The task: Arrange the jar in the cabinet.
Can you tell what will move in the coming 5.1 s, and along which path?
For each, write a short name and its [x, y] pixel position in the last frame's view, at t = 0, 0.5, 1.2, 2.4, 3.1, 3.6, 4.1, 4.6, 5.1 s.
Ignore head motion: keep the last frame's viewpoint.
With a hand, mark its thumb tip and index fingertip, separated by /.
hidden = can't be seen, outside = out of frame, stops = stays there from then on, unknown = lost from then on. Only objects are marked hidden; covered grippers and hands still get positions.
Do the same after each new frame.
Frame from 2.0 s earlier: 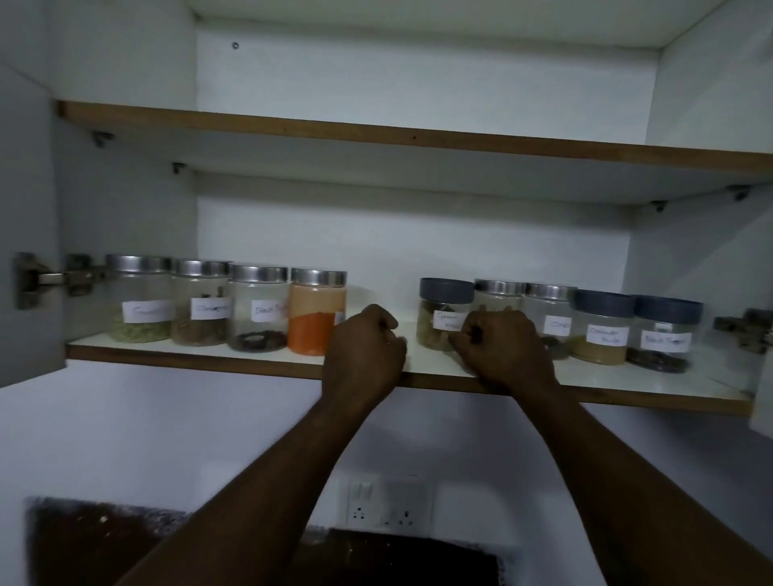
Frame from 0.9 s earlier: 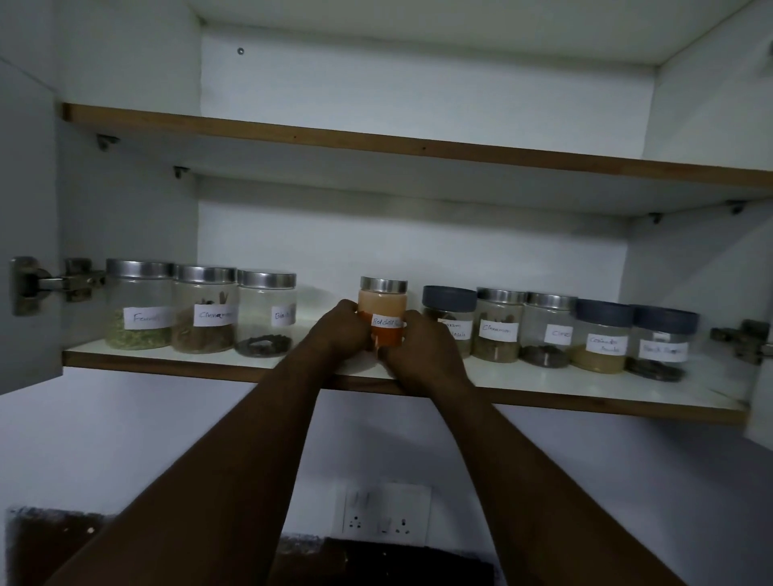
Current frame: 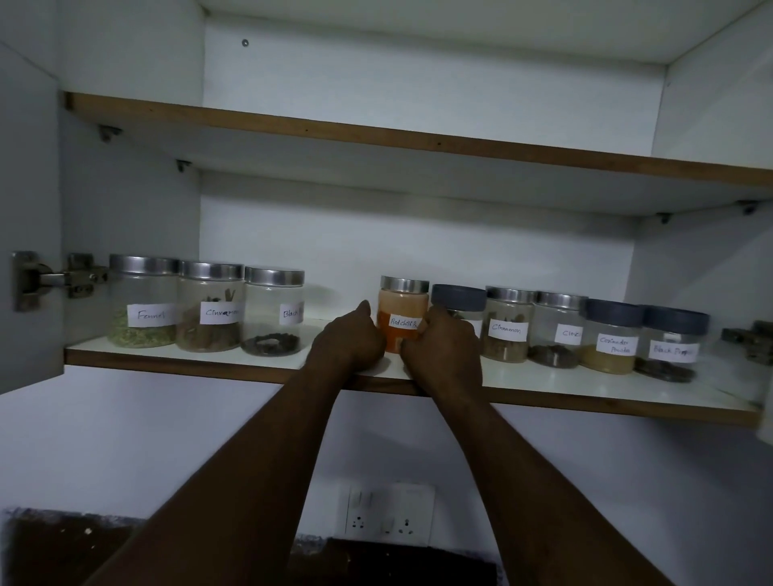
black pepper jar with steel lid: [273, 312] [273, 312] [344, 307] stops
cinnamon jar with steel lid: [210, 307] [210, 307] [210, 307] [246, 302] [286, 300] stops
fennel jar with steel lid: [144, 302] [144, 302] [144, 302] [144, 302] [144, 302] [144, 302] [206, 294] [226, 293] [218, 285]
left hand: [378, 336]/[367, 308] [283, 344]/[236, 304] [318, 335]/[319, 305] [247, 321]/[226, 301] [265, 334]/[275, 303] [157, 330]/[105, 301] [211, 315]/[182, 294] [229, 319]/[209, 299] [254, 319]/[232, 310]
right hand: [408, 333]/[422, 319] [326, 348]/[349, 329] [331, 339]/[356, 317] [242, 327]/[272, 314] [272, 331]/[309, 306] [189, 345]/[224, 321] [195, 330]/[228, 317] [208, 339]/[240, 316] [250, 347]/[260, 338]

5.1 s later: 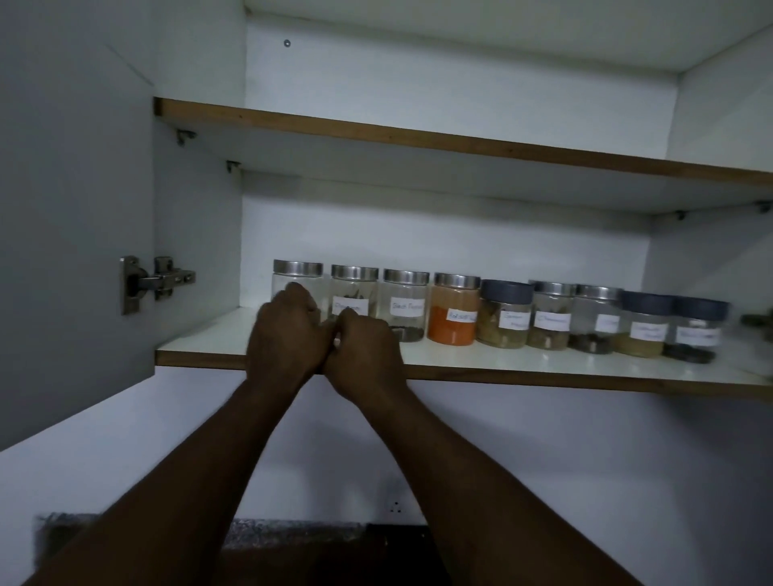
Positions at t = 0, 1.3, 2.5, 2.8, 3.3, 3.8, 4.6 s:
cinnamon jar with steel lid: [551, 315] [551, 315] [551, 315] [551, 315] [523, 308] [510, 301] [510, 301]
cloves jar with steel lid: [594, 319] [594, 319] [594, 319] [594, 319] [555, 307] [544, 306] [544, 306]
coriander powder jar with grey lid: [643, 324] [643, 324] [643, 324] [643, 324] [617, 311] stops
black pepper jar with grey lid: [694, 330] [705, 327] [643, 314] stops
left hand: [331, 317]/[311, 309] [726, 382]/[707, 350] [660, 342]/[646, 323] [640, 332]/[626, 327] [607, 321]/[574, 302] [601, 321]/[577, 305] [606, 334]/[582, 323]
right hand: [331, 343]/[338, 335] [702, 368]/[735, 314] [647, 337]/[661, 309] [634, 344]/[632, 316] [600, 344]/[616, 294] [606, 344]/[623, 289] [610, 343]/[626, 294]

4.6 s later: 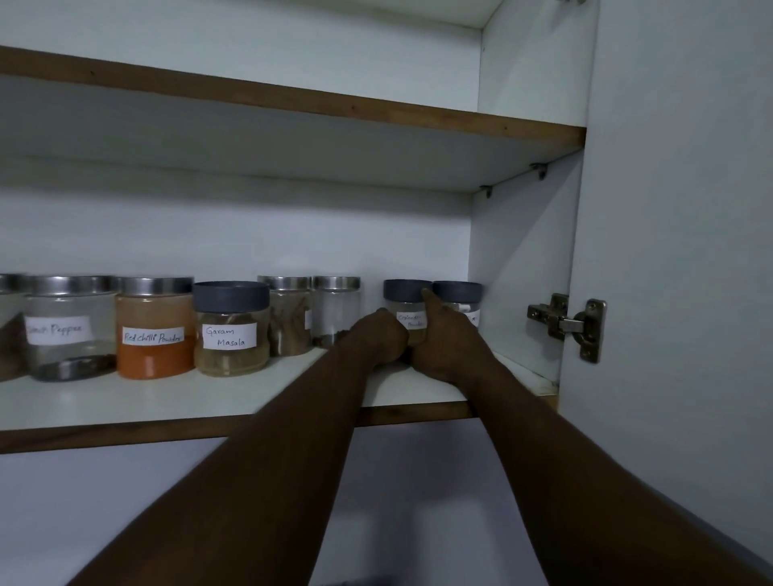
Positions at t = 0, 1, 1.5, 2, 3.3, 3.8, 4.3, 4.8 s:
cloves jar with steel lid: [336, 311] [337, 303] [340, 310] [347, 311] [343, 309] [340, 309] [345, 308] [322, 297]
left hand: [403, 340]/[386, 327] [354, 337]/[324, 323] [337, 336]/[329, 334] [348, 329]/[336, 336] [346, 332]/[328, 310] [346, 330]/[332, 308] [358, 344]/[345, 322] [307, 339]/[301, 337]
right hand: [401, 352]/[426, 288] [360, 360]/[374, 300] [347, 354]/[369, 291] [343, 352]/[370, 293] [346, 342]/[362, 313] [356, 338]/[370, 300] [359, 342]/[376, 308] [328, 334]/[342, 288]

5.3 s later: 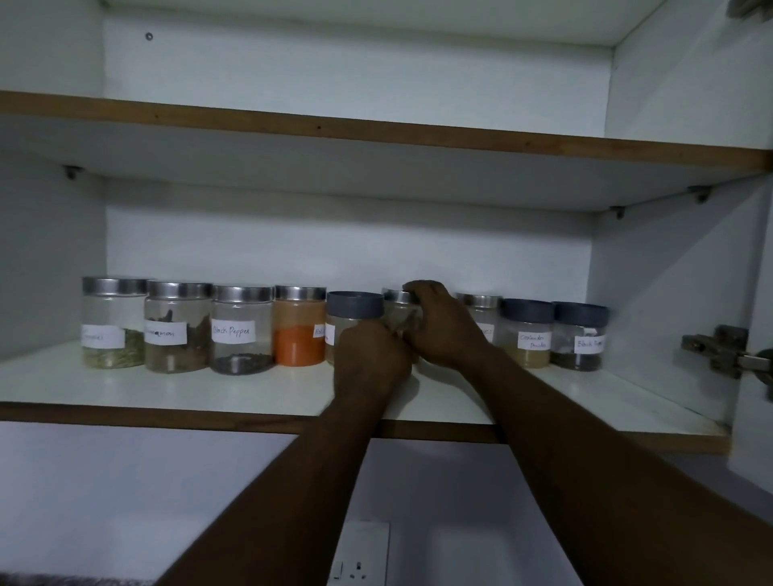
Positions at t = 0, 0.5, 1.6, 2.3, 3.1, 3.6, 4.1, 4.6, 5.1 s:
garam masala jar with grey lid: [353, 324] [352, 325] [353, 328] [353, 328] [351, 316] [369, 329] [372, 332] [375, 325] [377, 325]
cinnamon jar with steel lid: [401, 317] [406, 319] [437, 327] [431, 325] [400, 320] stops
left hand: [392, 337]/[389, 345] [404, 337]/[402, 336] [443, 364]/[426, 307] [438, 349]/[423, 323] [341, 331]/[334, 344] [353, 338]/[342, 318] [368, 335]/[354, 284] [375, 343]/[365, 279] [375, 341]/[365, 278]
right hand: [407, 332]/[406, 291] [412, 301]/[407, 289] [456, 344]/[448, 292] [444, 342]/[440, 279] [339, 320]/[366, 304] [380, 311]/[379, 300] [380, 315]/[387, 301] [385, 333]/[392, 283] [385, 327]/[401, 272]

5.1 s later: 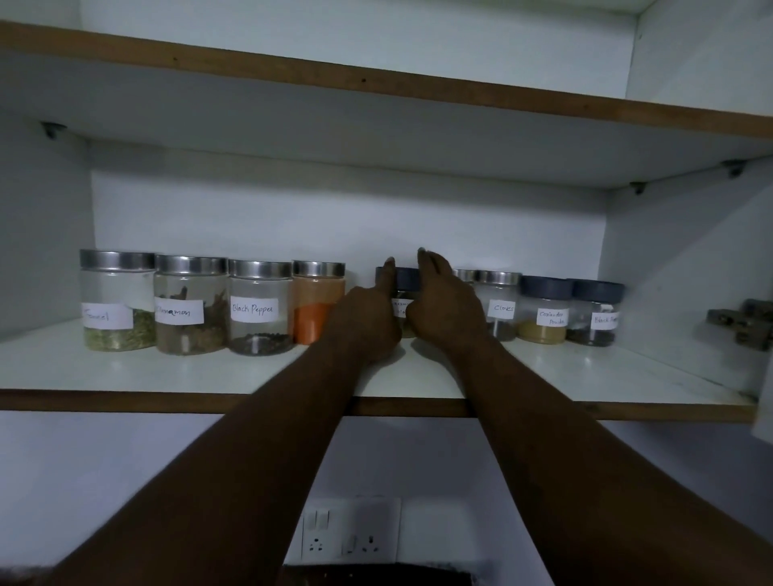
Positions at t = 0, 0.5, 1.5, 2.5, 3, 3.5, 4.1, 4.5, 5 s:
red chilli powder jar with steel lid: [318, 301] [321, 301] [341, 306] [353, 302] [350, 300] [346, 284] stops
black pepper jar with steel lid: [260, 307] [260, 307] [260, 307] [260, 307] [260, 307] [257, 292] [278, 296] [293, 296] [277, 287]
cinnamon jar with steel lid: [191, 304] [191, 304] [191, 304] [191, 304] [191, 304] [191, 304] [191, 304] [191, 304] [195, 286]
left hand: [400, 320]/[388, 254] [314, 302]/[289, 283] [341, 325]/[302, 250] [348, 315]/[335, 256] [349, 337]/[330, 252] [256, 308]/[229, 245] [251, 292]/[264, 264] [263, 293]/[280, 253] [202, 291]/[185, 240]
right hand: [409, 305]/[423, 248] [335, 314]/[333, 248] [359, 284]/[344, 251] [361, 282]/[365, 257] [349, 292]/[368, 247] [296, 306]/[283, 252] [303, 303]/[285, 256] [314, 303]/[303, 256] [266, 294]/[261, 242]

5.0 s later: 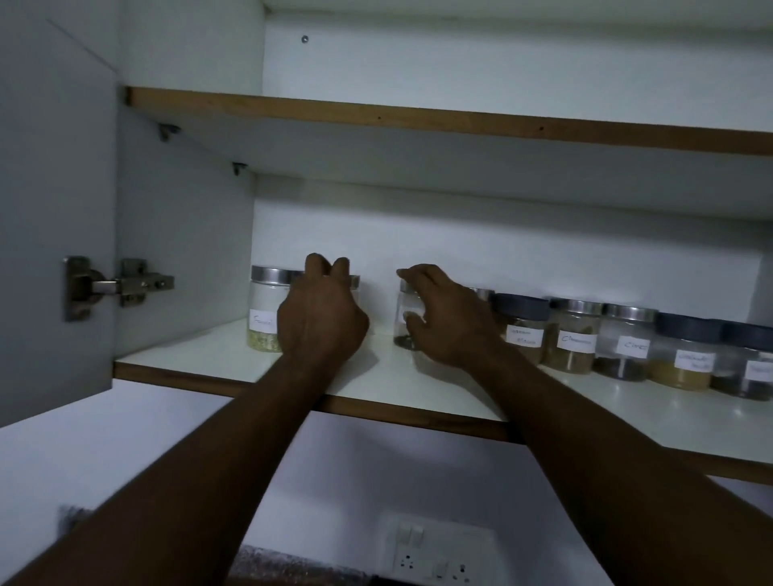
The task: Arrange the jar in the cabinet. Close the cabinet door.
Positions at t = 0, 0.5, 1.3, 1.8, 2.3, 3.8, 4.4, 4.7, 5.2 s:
cinnamon jar with steel lid: [344, 302] [340, 311] [371, 310] [374, 303] stops
fennel jar with steel lid: [269, 308] [269, 308] [269, 308] [276, 306] [317, 304] [325, 304] stops
left hand: [353, 308]/[342, 262] [322, 318]/[325, 273] [350, 322]/[358, 259] [245, 304]/[259, 259] [291, 299]/[305, 259] [350, 403]/[361, 356] outside unknown
right hand: [405, 315]/[403, 266] [356, 322]/[348, 266] [374, 317]/[381, 254] [296, 319]/[289, 258] [328, 319]/[327, 262] [375, 421]/[383, 399] outside unknown

